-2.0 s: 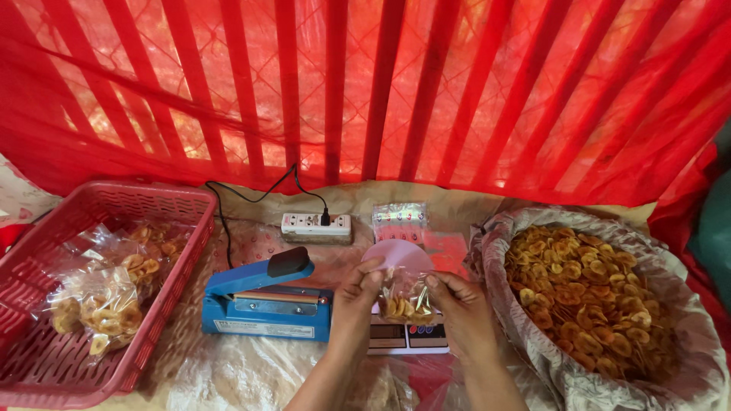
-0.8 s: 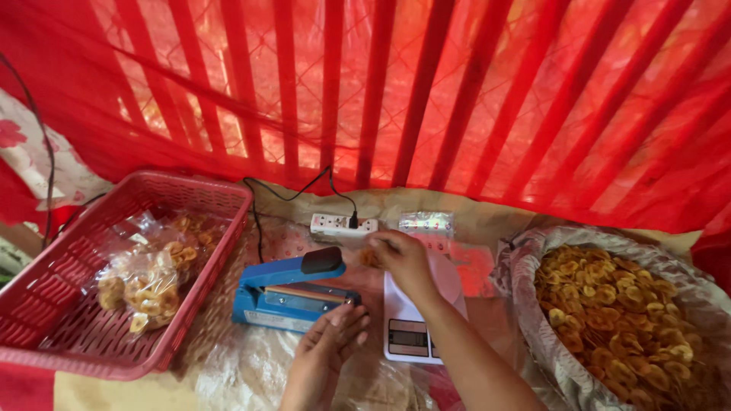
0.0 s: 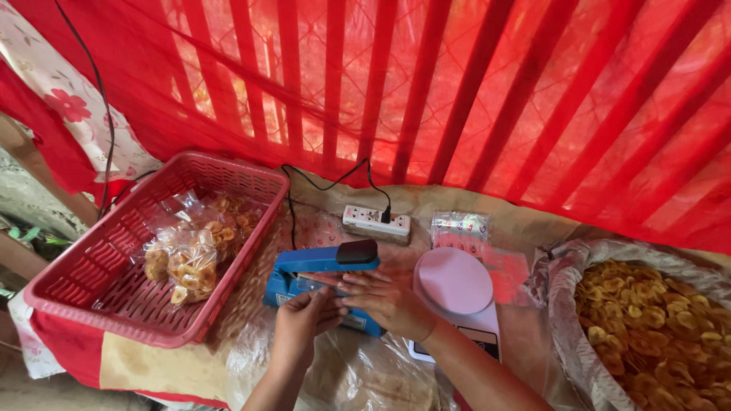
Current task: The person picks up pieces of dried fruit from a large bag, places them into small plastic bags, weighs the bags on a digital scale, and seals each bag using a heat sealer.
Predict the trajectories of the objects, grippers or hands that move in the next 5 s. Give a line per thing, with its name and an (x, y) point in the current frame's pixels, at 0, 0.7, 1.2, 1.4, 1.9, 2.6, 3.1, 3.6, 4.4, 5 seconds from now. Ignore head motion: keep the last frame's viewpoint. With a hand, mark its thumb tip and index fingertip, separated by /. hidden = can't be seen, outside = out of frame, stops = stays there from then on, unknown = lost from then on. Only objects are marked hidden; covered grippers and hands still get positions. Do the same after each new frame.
small clear bag of banana chips: (333, 282) (344, 280) (341, 282) (345, 281) (343, 262) (343, 263) (345, 262) (346, 262) (345, 263) (343, 288)
right hand: (362, 307)/(344, 300) (377, 297)/(365, 286) (404, 256)/(398, 232) (376, 262)/(364, 238) (375, 287)/(364, 272) (378, 289)/(365, 272) (377, 291)/(371, 276) (376, 290)/(370, 274) (375, 293)/(371, 278) (367, 280)/(363, 260)

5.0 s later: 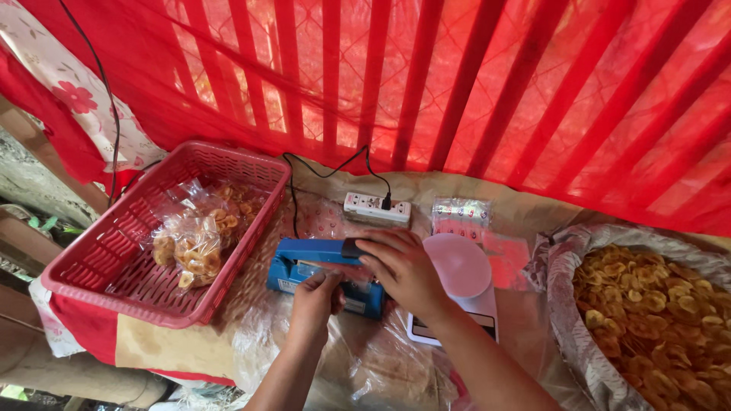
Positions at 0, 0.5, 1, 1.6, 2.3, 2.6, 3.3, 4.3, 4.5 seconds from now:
small clear bag of banana chips: (345, 272) (340, 270) (341, 241) (341, 242) (344, 243) (345, 243) (346, 244) (432, 293) (452, 286)
left hand: (337, 270)/(341, 284) (339, 274)/(349, 284) (338, 271)/(347, 283) (337, 272)/(349, 285) (341, 274)/(349, 285) (341, 275)/(350, 287) (339, 275)/(350, 286) (425, 265)/(429, 281) (427, 269)/(429, 256)
right hand: (364, 262)/(359, 243) (357, 255)/(350, 235) (368, 273)/(362, 250) (369, 277)/(364, 256) (370, 274)/(366, 255) (369, 274)/(365, 256) (369, 273)/(365, 257) (407, 304)/(412, 269) (443, 299)/(438, 280)

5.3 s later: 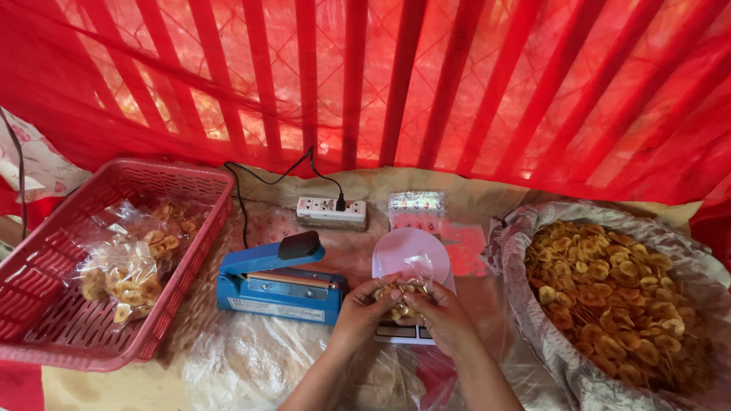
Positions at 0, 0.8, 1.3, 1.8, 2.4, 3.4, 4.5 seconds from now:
small clear bag of banana chips: (403, 297) (385, 313) (297, 332) (125, 276) stops
small clear plastic bag: hidden hidden hidden hidden (462, 247) (425, 271) (422, 278)
left hand: (393, 294)/(398, 281) (371, 294)/(384, 293) (290, 310)/(301, 306) (156, 228)/(96, 201) (404, 277)/(407, 257) (427, 271)/(422, 272) (422, 282)/(410, 299)
right hand: (411, 296)/(404, 284) (402, 308)/(392, 302) (384, 336)/(368, 336) (460, 292)/(452, 289) (460, 255)/(460, 257) (531, 265)/(470, 238) (482, 291)/(500, 276)

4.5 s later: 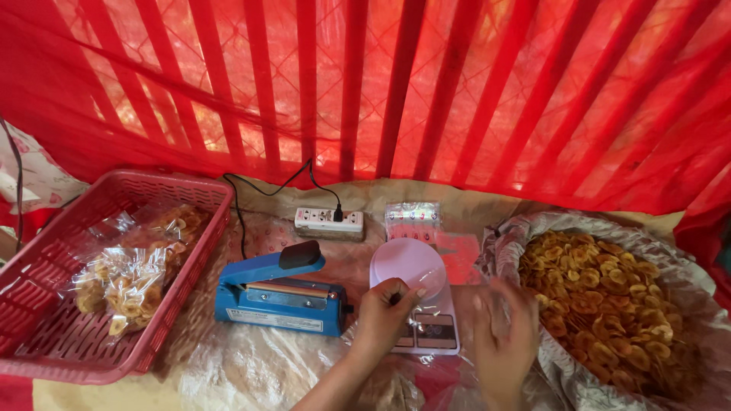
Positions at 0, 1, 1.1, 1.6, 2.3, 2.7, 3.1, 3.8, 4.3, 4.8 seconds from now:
small clear plastic bag: (420, 288) (421, 294) (423, 296) (428, 293) (426, 259) (434, 258) (467, 265) (459, 260) (451, 259) (437, 259)
handful of banana chips: hidden hidden hidden hidden hidden (591, 299) (501, 243) (459, 236) hidden hidden
left hand: (420, 291)/(409, 309) (403, 286)/(407, 292) (408, 286)/(408, 288) (412, 292)/(422, 276) (409, 263)/(418, 240) (417, 267)/(430, 240) (461, 275)/(465, 250) (453, 268)/(449, 241) (444, 258)/(439, 231) (429, 257)/(428, 230)
right hand: (480, 301)/(499, 285) (440, 300)/(442, 293) (434, 307)/(426, 293) (444, 302)/(440, 279) (585, 355)/(582, 328) (590, 308)/(592, 300) (503, 240)/(499, 234) (456, 240)/(456, 231) (472, 245)/(471, 234) (496, 355)/(485, 335)

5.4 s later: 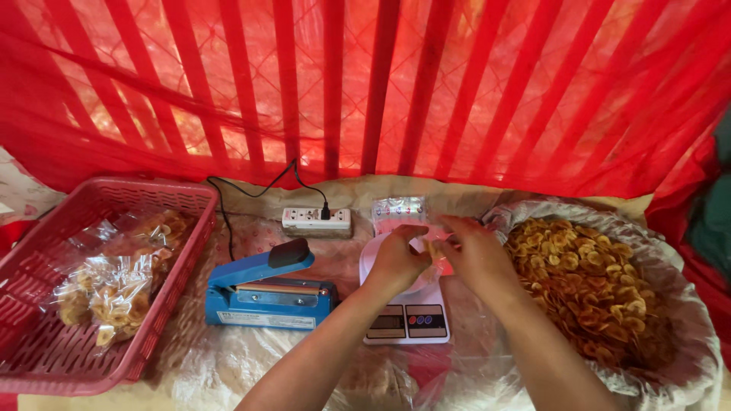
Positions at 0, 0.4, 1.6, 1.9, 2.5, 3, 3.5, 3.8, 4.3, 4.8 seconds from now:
small clear plastic bag: (429, 253) (416, 250) (414, 255) (415, 255) (415, 256) (422, 256) (410, 257) (406, 251) (409, 258) (413, 261)
handful of banana chips: hidden hidden hidden hidden (554, 283) (458, 243) hidden hidden hidden hidden
handful of banana chips: hidden hidden hidden hidden hidden hidden hidden hidden (561, 305) (565, 285)
left hand: (427, 256)/(425, 228) (410, 246)/(405, 222) (410, 252)/(406, 228) (407, 252)/(407, 228) (409, 258)/(409, 232) (417, 260)/(417, 236) (407, 256)/(404, 233) (402, 248)/(399, 228) (404, 255)/(403, 233) (409, 259)/(409, 235)
right hand: (441, 240)/(444, 216) (533, 294)/(548, 279) (536, 312)/(538, 285) (536, 306)/(538, 281) (565, 284)/(558, 272) (460, 233)/(457, 230) (478, 238)/(478, 227) (548, 322)/(546, 304) (563, 304)/(556, 296) (566, 278)/(563, 273)

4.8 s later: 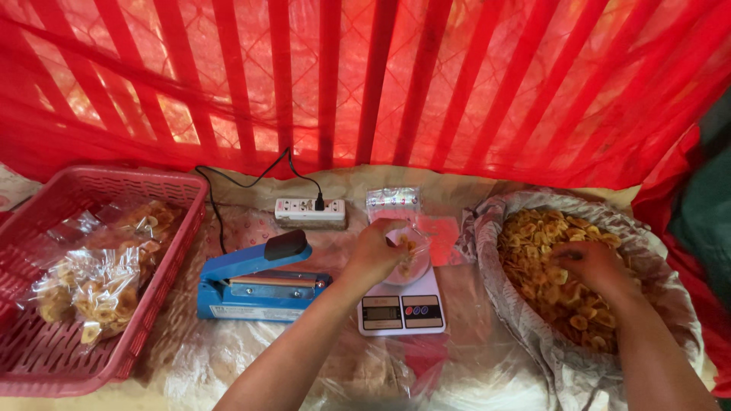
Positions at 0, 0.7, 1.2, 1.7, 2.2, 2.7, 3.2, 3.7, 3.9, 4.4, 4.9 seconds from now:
small clear plastic bag: (409, 251) (415, 254) (409, 254) (408, 245) (406, 253) (413, 263) (411, 263) (431, 258) (431, 258) (414, 256) (408, 249)
handful of banana chips: (556, 272) (417, 237) hidden hidden hidden hidden hidden hidden hidden hidden hidden
left hand: (405, 249)/(405, 225) (415, 253)/(411, 226) (409, 245)/(412, 226) (406, 239)/(406, 217) (406, 249)/(406, 225) (409, 258)/(413, 235) (406, 252)/(419, 233) (403, 267)/(421, 251) (408, 269)/(413, 259) (405, 243)/(410, 231) (401, 243)/(397, 242)
right hand: (557, 264)/(554, 260) (421, 234)/(417, 225) (415, 234)/(408, 224) (429, 284)/(435, 275) (437, 271)/(441, 266) (419, 247)/(410, 237) (434, 254)/(416, 245) (446, 254)/(439, 242) (460, 256)/(454, 246) (440, 270)/(441, 260) (498, 245)/(493, 234)

